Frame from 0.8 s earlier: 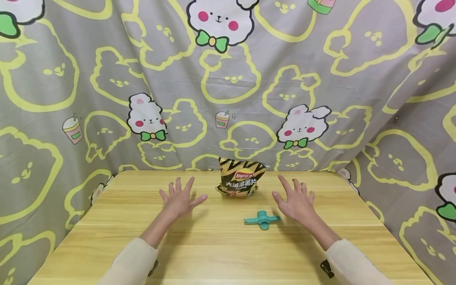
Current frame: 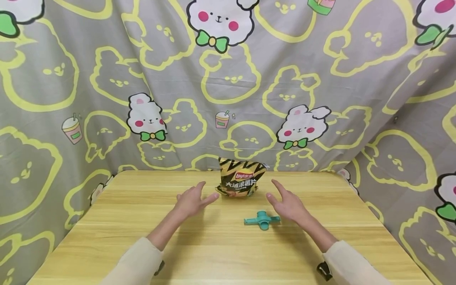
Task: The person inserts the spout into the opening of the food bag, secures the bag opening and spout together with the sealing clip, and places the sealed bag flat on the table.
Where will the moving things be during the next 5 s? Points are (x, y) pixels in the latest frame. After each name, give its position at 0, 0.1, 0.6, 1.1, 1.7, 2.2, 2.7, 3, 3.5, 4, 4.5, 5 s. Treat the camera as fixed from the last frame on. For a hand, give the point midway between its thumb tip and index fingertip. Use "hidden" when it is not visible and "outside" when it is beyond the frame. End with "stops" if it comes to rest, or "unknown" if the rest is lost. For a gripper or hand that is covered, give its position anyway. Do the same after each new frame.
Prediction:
teal pour spout: (262, 217) (262, 217) (262, 217) (262, 217) (262, 217) (262, 217) (262, 217) (260, 214) (258, 210) (254, 207) (251, 207) (250, 207)
teal sealing clip: (260, 221) (260, 221) (260, 221) (260, 221) (260, 221) (259, 220) (259, 220) (259, 217) (256, 212) (253, 209) stops
left hand: (211, 189) (213, 190) (231, 197) (245, 200) (248, 209) (250, 214) (248, 214) (247, 212) (248, 214) (245, 209) stops
right hand: (271, 188) (271, 190) (271, 197) (271, 200) (272, 214) (272, 221) (273, 222) (272, 221) (269, 217) (265, 213) (258, 208) (251, 205)

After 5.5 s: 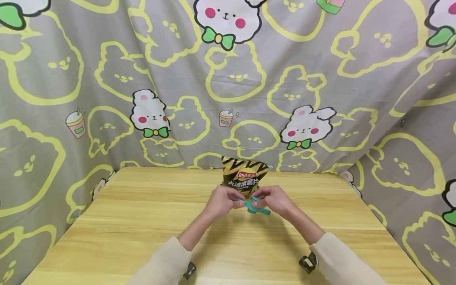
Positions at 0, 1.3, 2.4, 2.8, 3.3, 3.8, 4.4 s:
teal sealing clip: (253, 208) (252, 211) (253, 213) (249, 213) (245, 213) (244, 215) (243, 217)
left hand: (245, 204) (239, 206) (241, 212) (238, 211) (233, 214) (230, 217) (229, 217)

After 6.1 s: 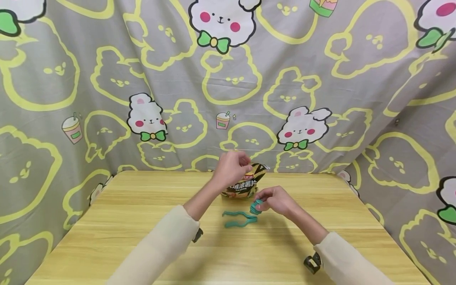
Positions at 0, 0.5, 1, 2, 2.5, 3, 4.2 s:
teal pour spout: (256, 207) (256, 207) (256, 207) (260, 198) (267, 179) (270, 166) (269, 168)
left hand: (253, 166) (255, 157) (254, 163) (250, 166) stops
right hand: (256, 206) (257, 206) (257, 206) (261, 196) (268, 176) (272, 163) (270, 168)

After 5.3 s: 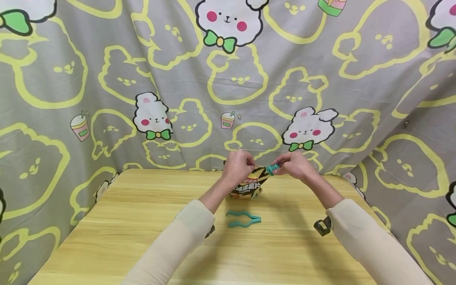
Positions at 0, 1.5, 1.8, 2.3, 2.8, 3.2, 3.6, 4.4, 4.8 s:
right hand: (274, 170) (272, 171) (272, 171) (272, 171) (272, 170) (272, 170) (272, 170) (278, 172) (285, 183)

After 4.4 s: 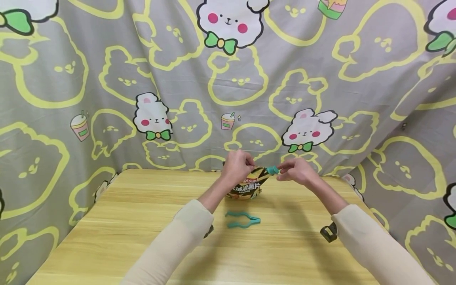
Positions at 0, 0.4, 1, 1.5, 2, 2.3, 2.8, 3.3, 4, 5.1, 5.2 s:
teal sealing clip: (244, 220) (244, 220) (244, 220) (244, 220) (244, 220) (244, 220) (243, 221) (247, 219) (259, 210) (282, 187) (282, 187)
right hand: (278, 173) (284, 184) (274, 202) (259, 213) (253, 225) (252, 226) (254, 227) (260, 225) (271, 218) (292, 198) (291, 196)

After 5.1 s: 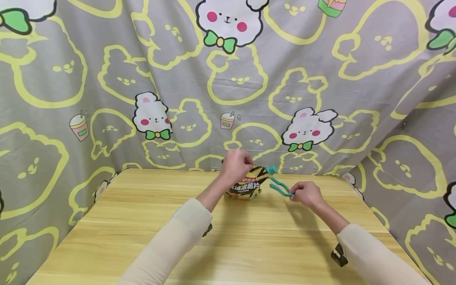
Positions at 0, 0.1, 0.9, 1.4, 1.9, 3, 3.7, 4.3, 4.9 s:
teal sealing clip: (281, 187) (282, 186) (272, 179) (267, 174) stops
left hand: (254, 166) (253, 166) (254, 166) (254, 166) (254, 166) (254, 166) (254, 166) (254, 166) (264, 168)
right hand: (292, 197) (291, 196) (282, 187) (278, 185) (275, 181) (274, 177) stops

